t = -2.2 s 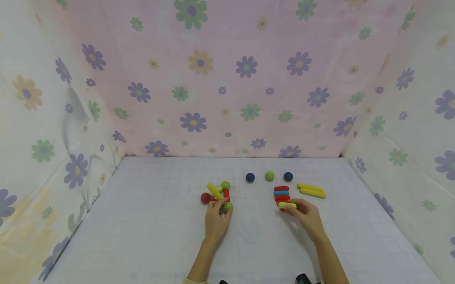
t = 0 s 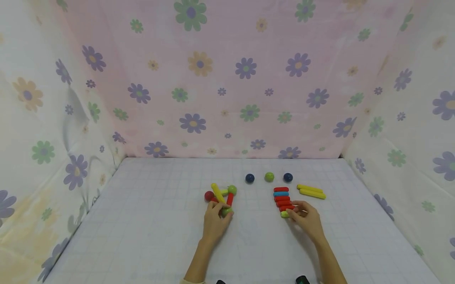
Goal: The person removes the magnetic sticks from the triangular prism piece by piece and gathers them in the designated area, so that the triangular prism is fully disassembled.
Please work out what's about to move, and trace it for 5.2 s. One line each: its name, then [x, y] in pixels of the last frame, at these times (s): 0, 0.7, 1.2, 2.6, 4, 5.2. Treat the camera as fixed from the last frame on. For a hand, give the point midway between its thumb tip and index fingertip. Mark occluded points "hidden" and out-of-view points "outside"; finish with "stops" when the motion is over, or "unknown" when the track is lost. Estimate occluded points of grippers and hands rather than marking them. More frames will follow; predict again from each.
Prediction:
long yellow magnetic stick: [218, 194] [227, 196] [229, 196] [231, 198] [241, 204] [303, 197]
green magnetic ball: [232, 190] [246, 201] [248, 207] hidden hidden [249, 206]
short lime magnetic stick: [223, 192] [235, 197] [238, 199] hidden [238, 199] [238, 199]
short red magnetic stick: [230, 200] [236, 208] stops
magnetic assembly of red stick with red and green balls: [216, 202] [223, 203] [226, 203] stops
right hand: [293, 207] [262, 199] [247, 191] [236, 190] [249, 203] [315, 196]

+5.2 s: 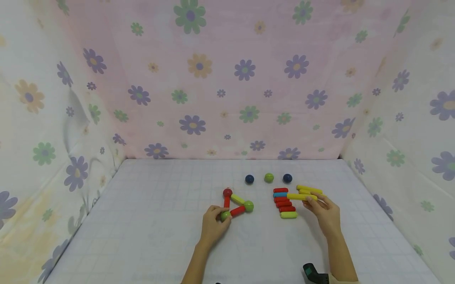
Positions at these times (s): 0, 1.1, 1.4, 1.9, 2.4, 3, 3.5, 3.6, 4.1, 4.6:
long yellow magnetic stick: [302, 197] [313, 199] stops
right hand: [314, 196] [328, 196] [327, 197] [330, 199] [322, 191] [286, 186] [261, 194] [257, 196] [249, 203] [248, 208]

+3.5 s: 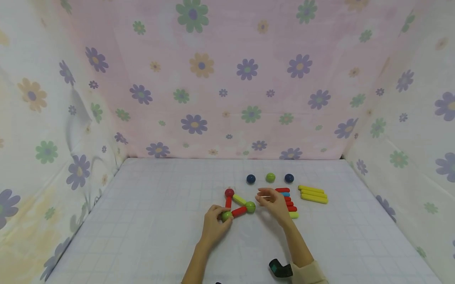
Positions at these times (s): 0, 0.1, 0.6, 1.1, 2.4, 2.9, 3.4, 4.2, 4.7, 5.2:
green magnetic ball: [250, 207] [250, 207] [248, 207] [249, 207] [248, 209] [250, 204] [245, 197] [236, 183] [233, 181] [233, 180]
right hand: [262, 194] [259, 197] [251, 203] [249, 208] [248, 209] [250, 204] [248, 195] [239, 183] [236, 180] [237, 179]

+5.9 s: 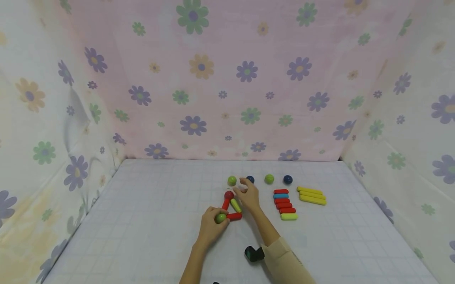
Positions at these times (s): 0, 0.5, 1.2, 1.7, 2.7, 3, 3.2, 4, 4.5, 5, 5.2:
short lime magnetic stick: [236, 205] [236, 205] [236, 205] [239, 203] [240, 206] [239, 208] [239, 208] [239, 205] [244, 204] [259, 202] [267, 202]
short red magnetic stick: [235, 216] [235, 216] [235, 216] [235, 216] [239, 225] stops
magnetic assembly of red stick with red and green balls: [225, 205] [226, 205] [226, 206] [226, 206] [228, 219] stops
left hand: [232, 218] [232, 218] [233, 218] [233, 219] [230, 207] stops
right hand: [241, 184] [243, 200] [242, 208] [246, 205] [243, 206] [243, 208] [243, 208] [244, 205] [250, 204] [266, 201] [274, 202]

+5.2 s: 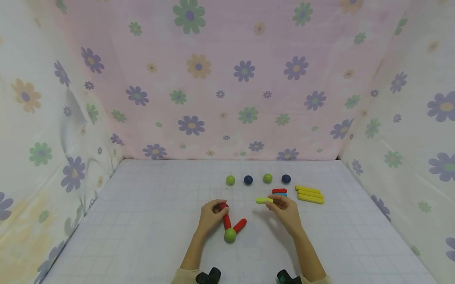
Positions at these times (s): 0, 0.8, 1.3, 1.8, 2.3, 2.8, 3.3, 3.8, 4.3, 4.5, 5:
short lime magnetic stick: [264, 201] [288, 205] [299, 214] [297, 222] stops
magnetic assembly of red stick with red and green balls: [227, 221] [227, 221] [227, 221] [227, 221] [227, 221] [227, 221] [227, 221] [227, 221] [226, 218] [226, 217] [232, 210]
right hand: [272, 201] [297, 204] [308, 211] [306, 220] [304, 219] [303, 219] [290, 207] [262, 211] [245, 223] stops

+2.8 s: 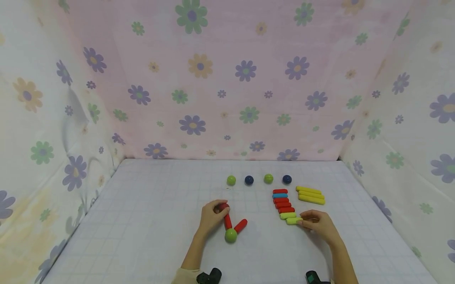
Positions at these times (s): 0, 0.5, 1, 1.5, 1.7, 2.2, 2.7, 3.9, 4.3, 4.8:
short red magnetic stick: [240, 226] [240, 226] [240, 226] [238, 223] [238, 223] [241, 221] [244, 211] [247, 210] [265, 209] [290, 208]
magnetic assembly of red stick with red and green balls: [227, 221] [228, 221] [228, 221] [226, 218] [226, 216] [233, 210] [237, 202] [234, 202] stops
right hand: [304, 219] [290, 207] [262, 212] [245, 223] [242, 224] [243, 221] [248, 212] [251, 212] [271, 210] [295, 209]

